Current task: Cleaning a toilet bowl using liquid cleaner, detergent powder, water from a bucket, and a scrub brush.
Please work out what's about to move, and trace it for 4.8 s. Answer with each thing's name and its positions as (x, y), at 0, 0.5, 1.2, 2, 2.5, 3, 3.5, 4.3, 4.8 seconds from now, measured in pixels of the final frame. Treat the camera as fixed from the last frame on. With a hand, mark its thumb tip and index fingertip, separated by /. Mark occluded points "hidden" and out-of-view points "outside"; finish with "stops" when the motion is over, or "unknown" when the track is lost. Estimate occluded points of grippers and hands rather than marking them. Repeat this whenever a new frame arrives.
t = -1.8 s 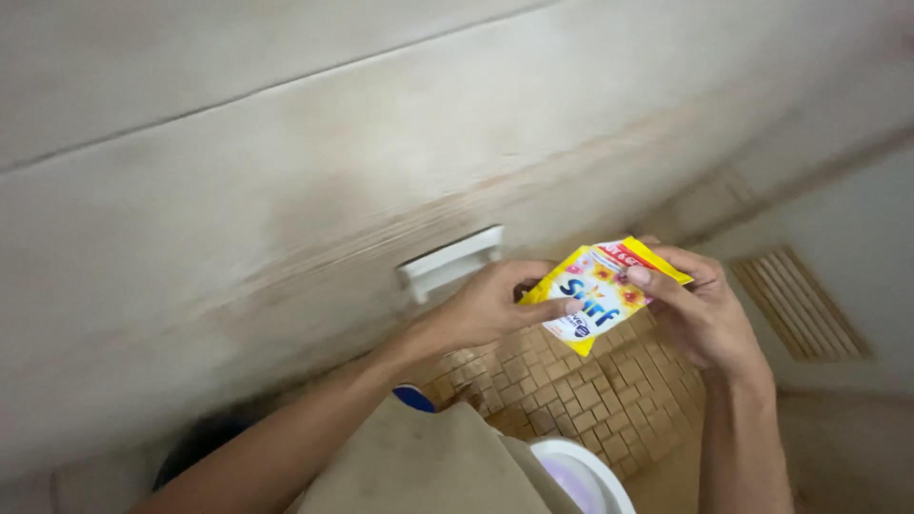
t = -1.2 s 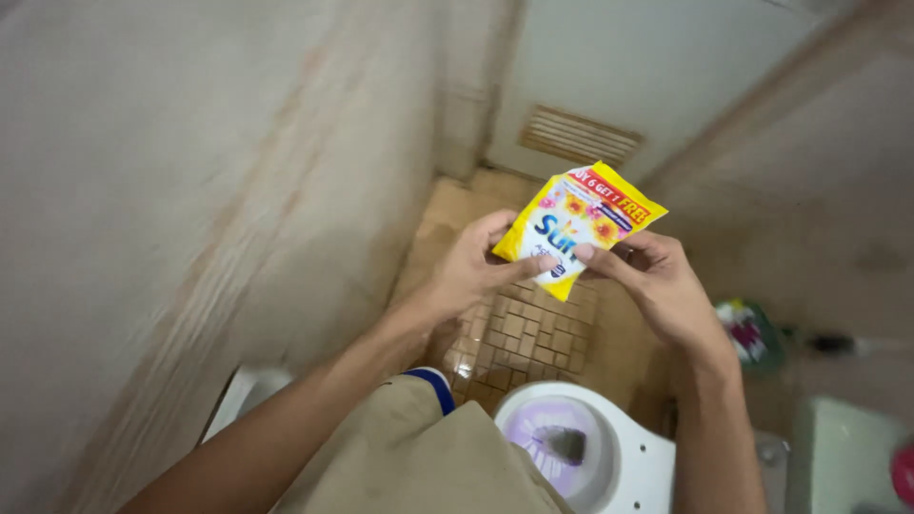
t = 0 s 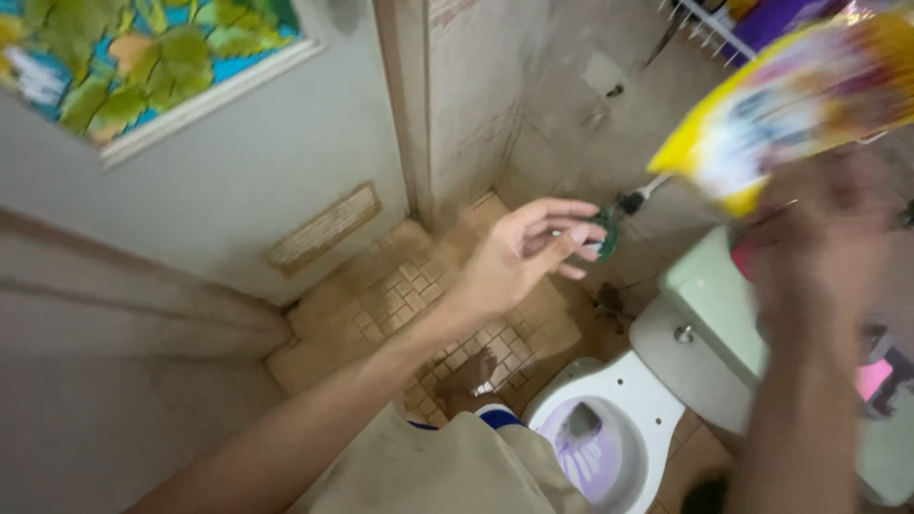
yellow Surf detergent packet: (793, 103) (894, 61) outside outside outside hidden hidden hidden hidden
left hand: (578, 236)/(593, 211) (636, 155)/(653, 152) (754, 127)/(770, 139) (724, 117)/(736, 137) (779, 214)/(760, 262) outside outside outside outside

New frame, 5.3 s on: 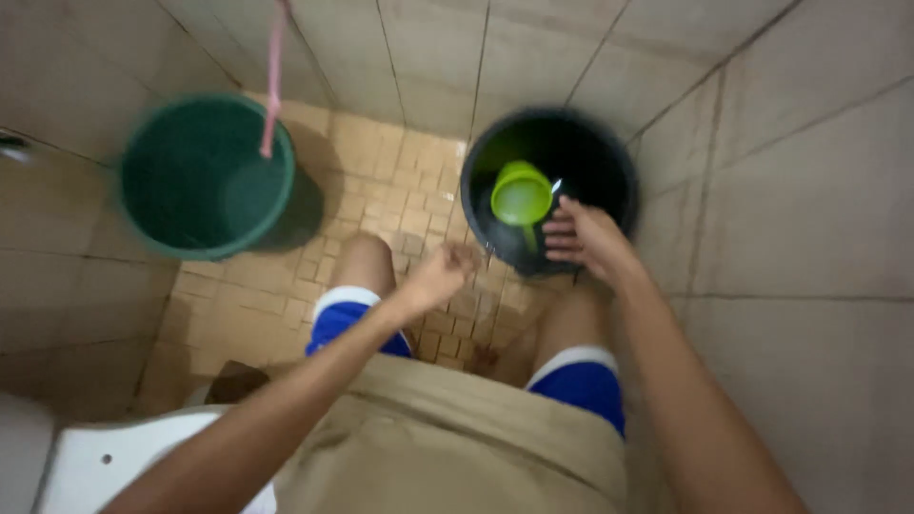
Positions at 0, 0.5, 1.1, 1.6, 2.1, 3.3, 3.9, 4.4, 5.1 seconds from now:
black plastic bucket: (548, 191) (548, 184) (506, 186) (485, 196) (467, 229) (424, 224) (403, 219) (415, 268) (292, 367)
lime green water dipper: (521, 196) (521, 196) (521, 196) (436, 188) (443, 211) (489, 126) (471, 176) (411, 215) (267, 335)
left hand: (474, 265)/(473, 263) (478, 179)/(474, 191) (443, 119)/(437, 146) (401, 136)/(391, 164) (366, 187)/(362, 209) (364, 173)/(361, 199) (341, 180)/(341, 213) (259, 266)/(274, 313) outside
right hand: (565, 199)/(554, 215) (494, 218)/(500, 207) (466, 201)/(476, 215) (433, 202)/(427, 211) (425, 240)/(434, 225) (451, 185)/(466, 183) (471, 231)/(484, 231) (418, 274)/(422, 259) (236, 416)/(218, 389)

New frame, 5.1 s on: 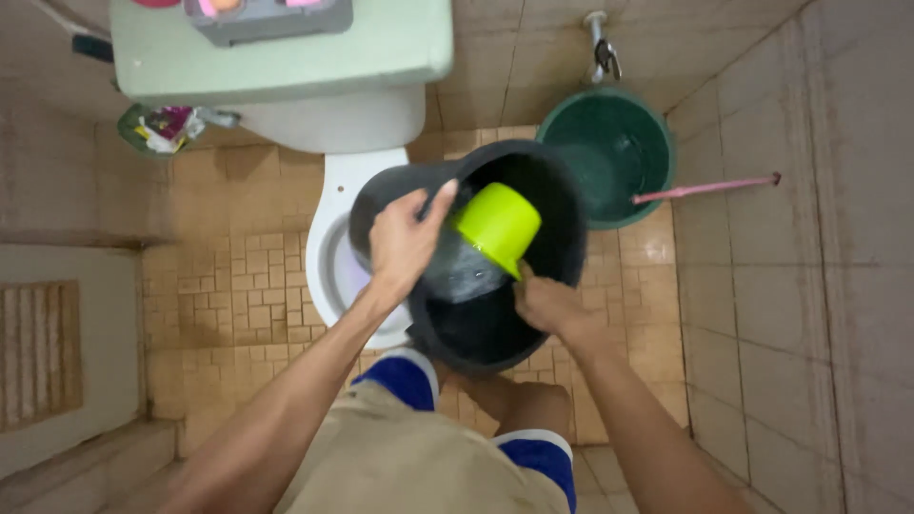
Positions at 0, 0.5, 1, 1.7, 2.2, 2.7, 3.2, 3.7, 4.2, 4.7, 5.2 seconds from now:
black plastic bucket: (478, 254) (402, 233) (413, 213) (444, 140) (432, 163) (421, 173) (419, 157) (421, 177) (426, 172) (433, 168) (424, 173)
lime green water dipper: (497, 224) (414, 202) (413, 216) (410, 145) outside (394, 150) (410, 188) (367, 72) outside (405, 138) (368, 201)
left hand: (452, 188)/(423, 226) (378, 167)/(360, 211) (372, 154)/(351, 203) (363, 79)/(345, 136) (358, 97)/(349, 152) (353, 109)/(341, 163) (350, 99)/(337, 154) (345, 107)/(343, 151) (353, 98)/(343, 154) (350, 102)/(342, 157) (340, 113)/(337, 166)
right hand: (520, 290)/(524, 261) (469, 260)/(461, 233) (446, 267)/(446, 245) (460, 223)/(478, 245) (486, 147)/(501, 145) (465, 234)/(469, 211) (437, 239)/(451, 245) (461, 202)/(475, 223) (491, 183)/(503, 173) (472, 226)/(469, 196) (430, 241)/(457, 260)

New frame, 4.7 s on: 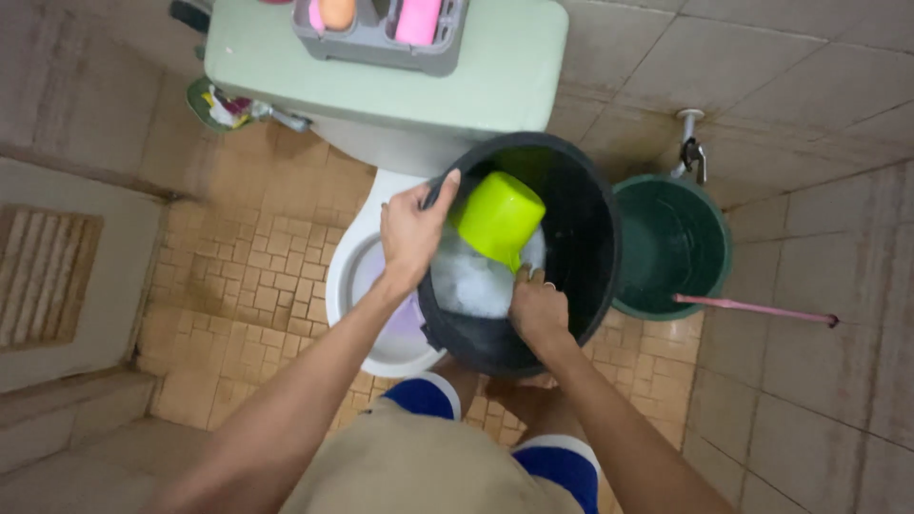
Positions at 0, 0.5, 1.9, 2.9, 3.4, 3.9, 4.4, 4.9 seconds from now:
black plastic bucket: (518, 254) (509, 258) (502, 274) (476, 293) (384, 321) (220, 489) outside outside
lime green water dipper: (498, 217) (450, 268) (609, 256) (474, 275) (427, 336) (507, 349) (418, 291) (295, 342)
left hand: (457, 173)/(430, 218) (445, 183)/(424, 226) (439, 201)/(416, 244) (460, 212)/(417, 260) (293, 282)/(290, 339) outside outside outside
right hand: (524, 296)/(527, 264) (479, 299)/(499, 323) (602, 376)/(617, 362) (462, 316)/(473, 318) (484, 387)/(504, 405) (551, 393)/(571, 415) (445, 313)/(459, 324) (319, 356)/(354, 353)

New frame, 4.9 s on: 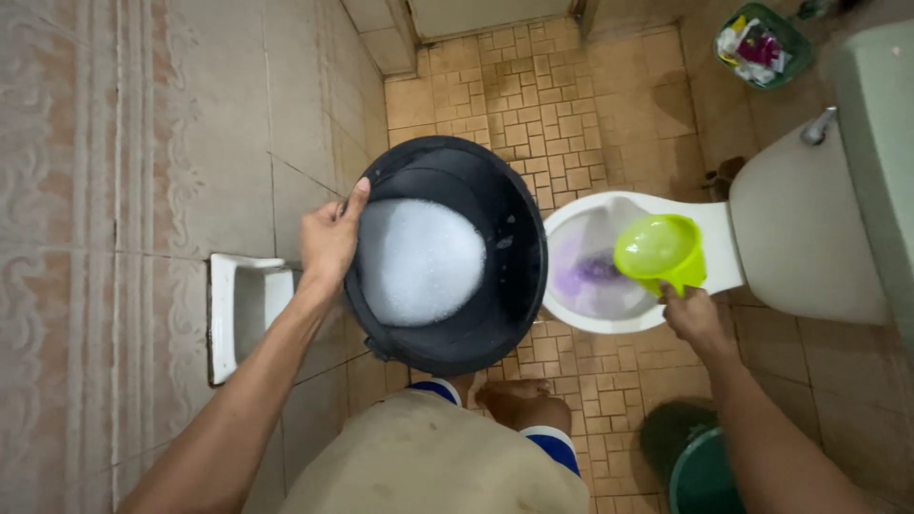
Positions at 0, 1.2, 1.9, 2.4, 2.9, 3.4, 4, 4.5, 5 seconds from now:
black plastic bucket: (443, 256) (462, 236) (444, 223) (393, 225) (395, 222) (413, 216) (434, 190) (450, 163) (405, 130)
lime green water dipper: (660, 253) (662, 203) (445, 238) (418, 245) outside outside outside outside outside
left hand: (363, 185)/(345, 236) (396, 161)/(375, 209) (393, 119)/(369, 180) (336, 157)/(331, 211) (319, 183)/(328, 241) (318, 199)/(344, 256) (338, 176)/(358, 230) (356, 146)/(375, 199) (307, 94)/(320, 150)
right hand: (663, 281)/(664, 305) (642, 289)/(650, 288) (474, 283)/(477, 278) (479, 274)/(494, 292) (565, 12)/(590, 54) outside outside outside outside

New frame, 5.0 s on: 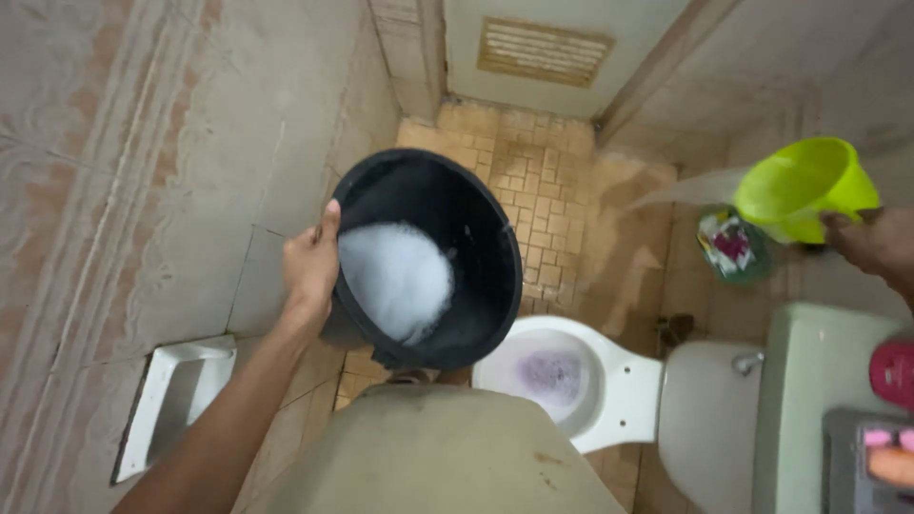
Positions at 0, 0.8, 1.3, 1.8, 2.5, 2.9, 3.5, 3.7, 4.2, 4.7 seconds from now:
black plastic bucket: (421, 261) (416, 234) (443, 308) (475, 396) (453, 322) (457, 321) (469, 405) (475, 445) outside outside
lime green water dipper: (804, 190) (603, 323) (454, 255) (424, 352) outside outside outside outside outside outside
left hand: (335, 205)/(331, 257) (383, 151)/(346, 190) (469, 194)/(412, 214) (528, 291)/(469, 291) (488, 243)/(431, 240) (482, 227)/(423, 231) (520, 317)/(457, 309) (530, 361)/(466, 349) (544, 512)/(476, 488) outside
right hand: (849, 223)/(856, 241) (602, 419)/(621, 400) (448, 345)/(454, 335) (433, 405)/(430, 431) outside outside outside outside outside outside

